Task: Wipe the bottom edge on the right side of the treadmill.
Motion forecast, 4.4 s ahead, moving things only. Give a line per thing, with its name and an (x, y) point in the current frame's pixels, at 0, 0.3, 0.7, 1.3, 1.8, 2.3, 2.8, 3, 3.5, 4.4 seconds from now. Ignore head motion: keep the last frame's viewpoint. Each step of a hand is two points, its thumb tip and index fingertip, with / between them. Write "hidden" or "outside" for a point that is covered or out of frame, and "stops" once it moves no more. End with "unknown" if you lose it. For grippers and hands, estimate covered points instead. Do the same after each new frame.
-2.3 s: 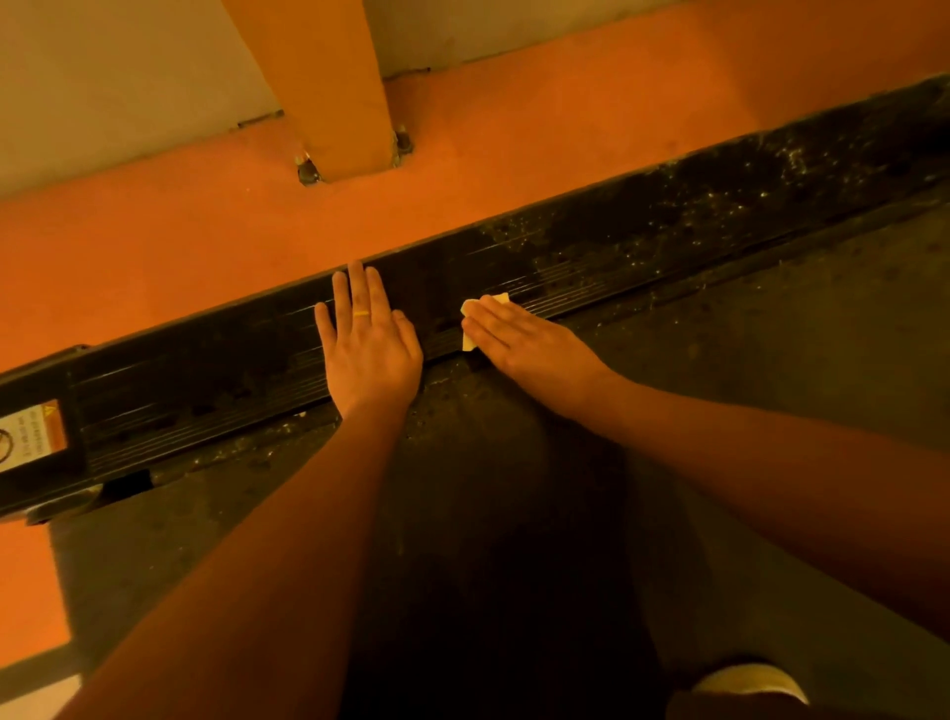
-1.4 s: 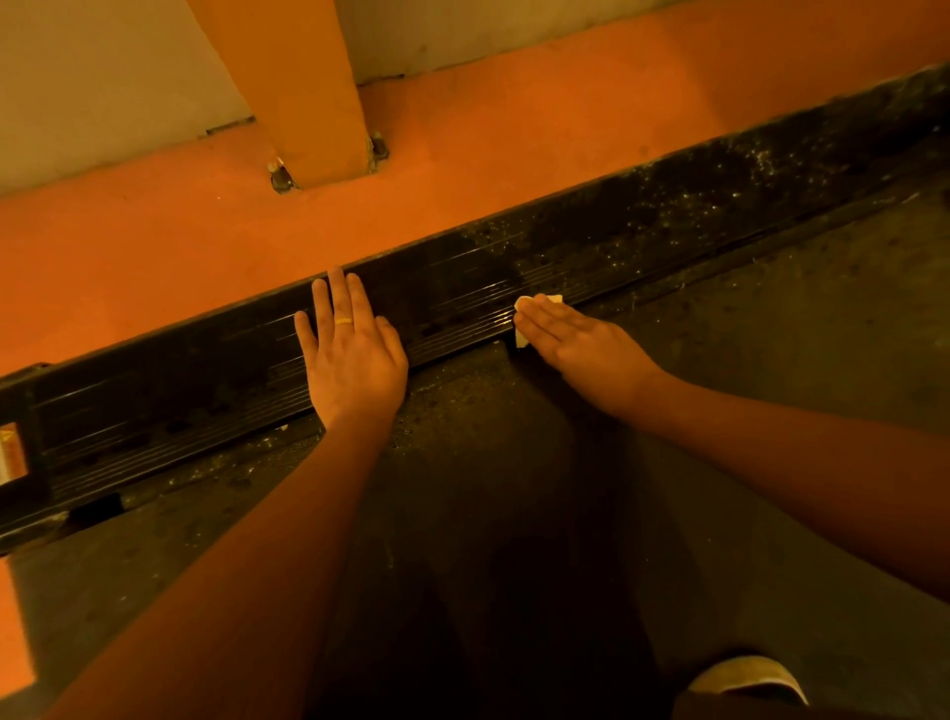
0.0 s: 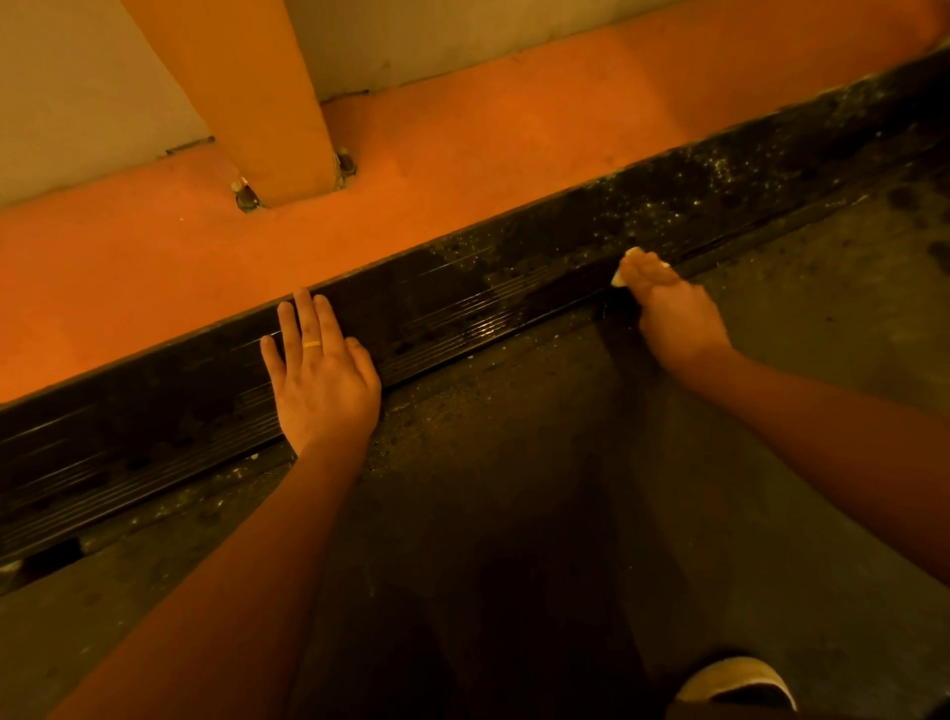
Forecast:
small folded white wipe: (631, 269) (536, 316) (496, 320) (559, 291) (594, 273) (609, 263) (463, 320) (525, 292) (575, 270) (473, 314)
right hand: (660, 310)/(623, 256) (576, 348)/(522, 309) (483, 373)/(486, 310) (528, 335)/(551, 280) (555, 313)/(582, 262) (564, 294)/(602, 254) (438, 365)/(451, 307) (504, 329)/(516, 280) (550, 309)/(568, 265) (447, 359)/(464, 300)

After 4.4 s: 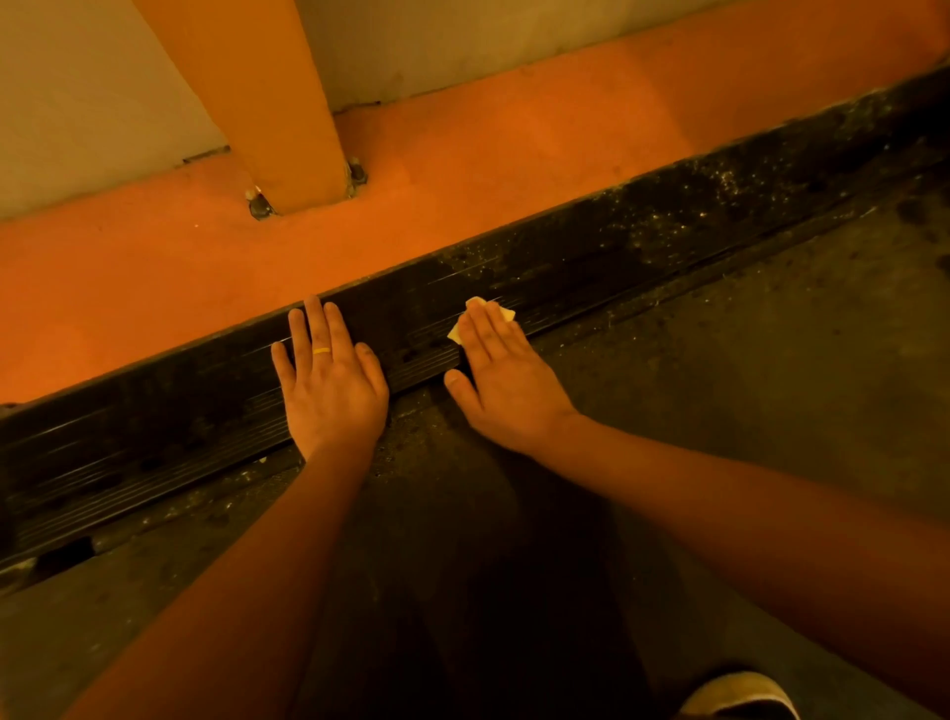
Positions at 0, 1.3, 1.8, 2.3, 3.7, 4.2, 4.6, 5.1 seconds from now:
small folded white wipe: (479, 322) (613, 248) (451, 303) (461, 290) (486, 283) (502, 252) (551, 233) (563, 217)
right hand: (453, 367)/(471, 308) (566, 266)/(607, 236) (414, 346)/(443, 292) (428, 330)/(454, 278) (450, 322)/(480, 276) (475, 288)/(494, 244) (527, 261)/(545, 225) (538, 244)/(557, 207)

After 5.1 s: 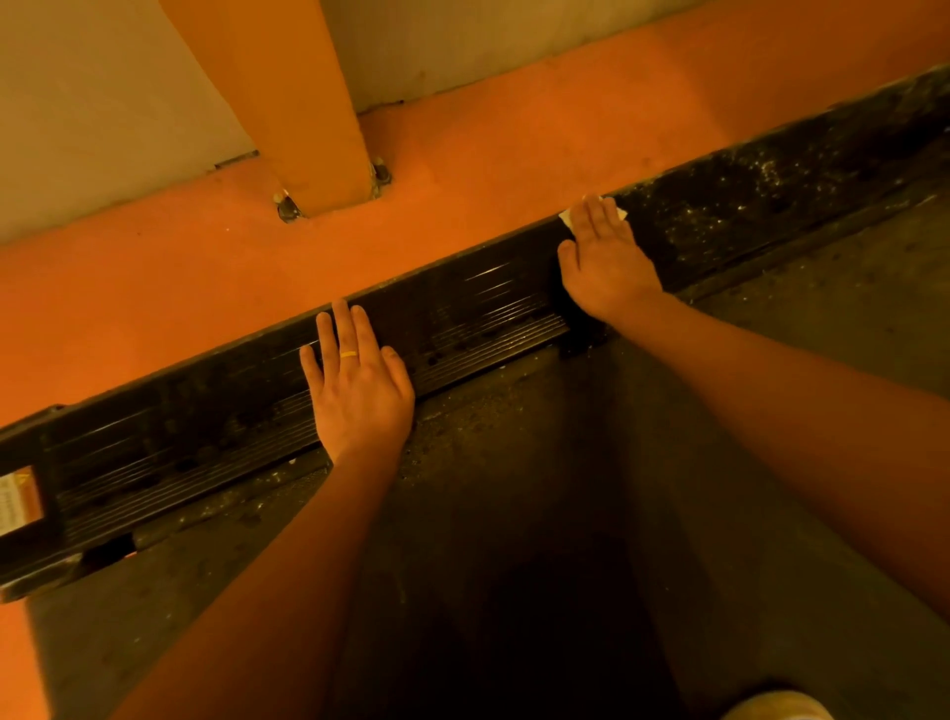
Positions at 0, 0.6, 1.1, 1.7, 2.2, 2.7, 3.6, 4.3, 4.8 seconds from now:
small folded white wipe: (591, 215) (598, 248) (558, 241) (559, 260) (568, 255) (586, 275) (617, 285) (646, 289) (674, 281)
left hand: (383, 347)/(347, 310) (390, 345)/(361, 306) (498, 298)/(470, 260) (491, 303)/(471, 259) (485, 297)/(465, 256) (478, 300)/(462, 257) (495, 292)/(480, 254) (575, 263)/(556, 231) (575, 262)/(555, 228)
right hand: (565, 243)/(584, 204) (575, 291)/(585, 237) (542, 281)/(547, 230) (534, 309)/(553, 252) (573, 298)/(558, 250) (596, 317)/(576, 268) (636, 325)/(605, 276) (674, 328)/(634, 279) (693, 306)/(654, 264)

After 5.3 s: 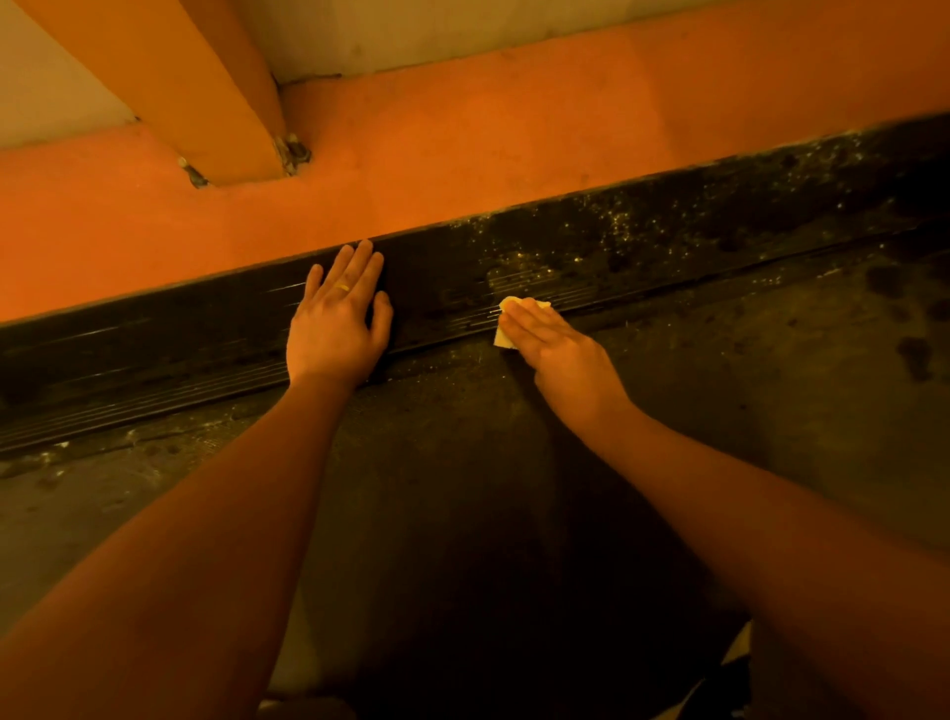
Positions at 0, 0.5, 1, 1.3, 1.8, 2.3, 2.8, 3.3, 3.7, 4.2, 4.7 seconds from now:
small folded white wipe: (520, 321) (609, 290) (663, 274) (536, 307) (533, 297) (521, 296) (536, 291) (566, 287) (511, 282) (567, 266) (625, 252)
right hand: (548, 352)/(506, 298) (624, 336)/(597, 277) (666, 319)/(656, 258) (543, 350)/(524, 294) (501, 334)/(528, 280) (484, 338)/(514, 281) (490, 327)/(526, 276) (515, 311)/(563, 272) (486, 324)/(501, 268) (536, 298)/(559, 252) (591, 271)/(622, 237)

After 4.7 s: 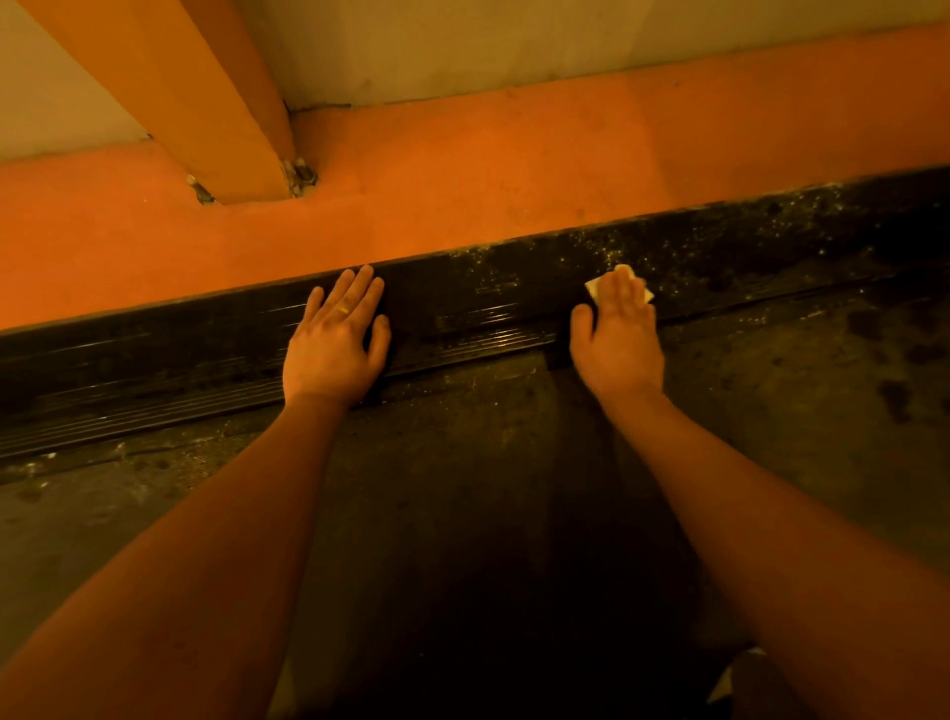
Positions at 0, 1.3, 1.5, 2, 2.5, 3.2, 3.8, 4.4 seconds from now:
small folded white wipe: (617, 288) (488, 299) (577, 283) (627, 272) (598, 280) (513, 277) (580, 269) (467, 287)
right hand: (584, 305)/(614, 273) (460, 328)/(476, 283) (552, 300)/(570, 264) (593, 283)/(625, 256) (557, 296)/(596, 265) (482, 303)/(503, 262) (549, 286)/(577, 253) (433, 317)/(458, 271)

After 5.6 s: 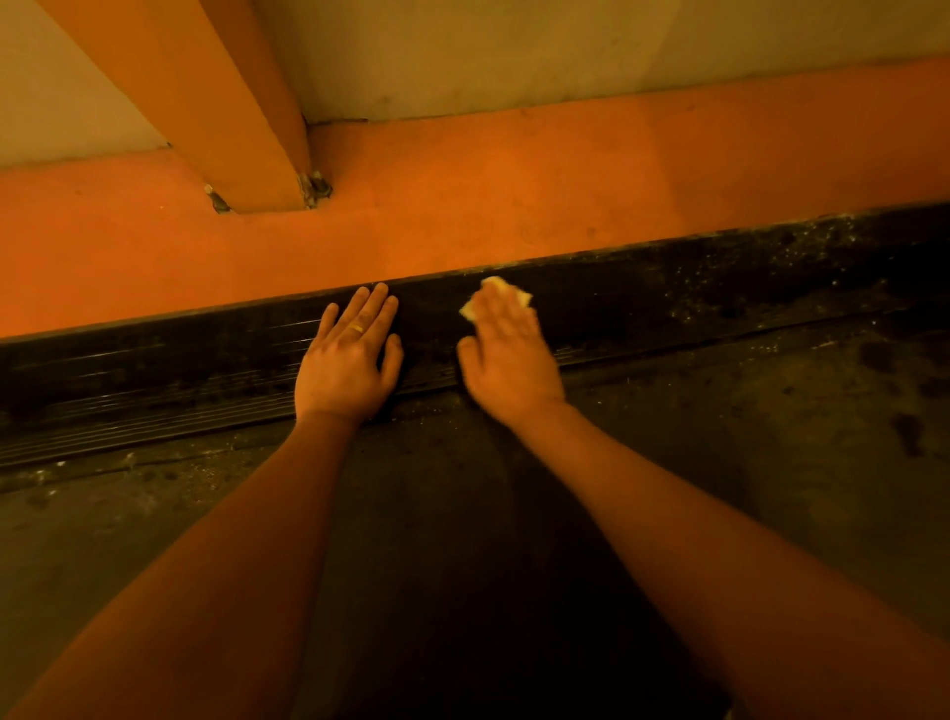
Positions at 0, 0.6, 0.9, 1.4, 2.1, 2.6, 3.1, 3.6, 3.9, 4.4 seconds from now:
small folded white wipe: (494, 300) (608, 273) (630, 314) (625, 319) (613, 353) (613, 350) (616, 351) (641, 351) (712, 339) (720, 332)
left hand: (392, 335)/(386, 297) (393, 335)/(387, 297) (414, 332)/(393, 294) (579, 311)/(566, 267) (576, 312)/(561, 261) (576, 315)/(563, 266) (573, 313)/(562, 264) (573, 315)/(561, 269) (574, 312)/(560, 267) (590, 304)/(561, 265)
right hand: (468, 335)/(481, 290) (594, 318)/(595, 264) (631, 362)/(613, 305) (636, 353)/(622, 292) (656, 403)/(623, 346) (635, 371)/(616, 349) (644, 377)/(613, 330) (640, 397)/(643, 337) (702, 378)/(717, 328) (706, 358)/(729, 315)

